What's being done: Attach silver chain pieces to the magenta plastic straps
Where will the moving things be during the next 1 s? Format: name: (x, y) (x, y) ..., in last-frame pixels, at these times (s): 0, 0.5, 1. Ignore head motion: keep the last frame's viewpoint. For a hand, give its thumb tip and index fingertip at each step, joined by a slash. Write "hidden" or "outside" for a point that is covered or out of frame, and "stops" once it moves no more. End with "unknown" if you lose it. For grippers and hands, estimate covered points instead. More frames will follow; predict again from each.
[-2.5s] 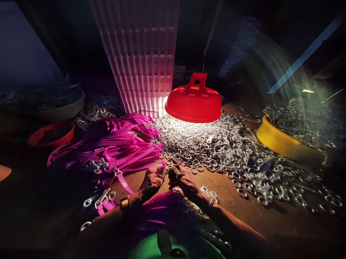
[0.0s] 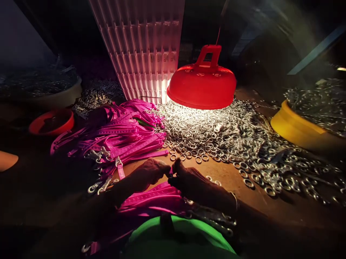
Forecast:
left hand: (172, 169)/(165, 176) (178, 207)/(177, 220) (178, 202)/(174, 208)
right hand: (173, 181)/(170, 172) (176, 216)/(173, 207) (173, 206)/(173, 199)

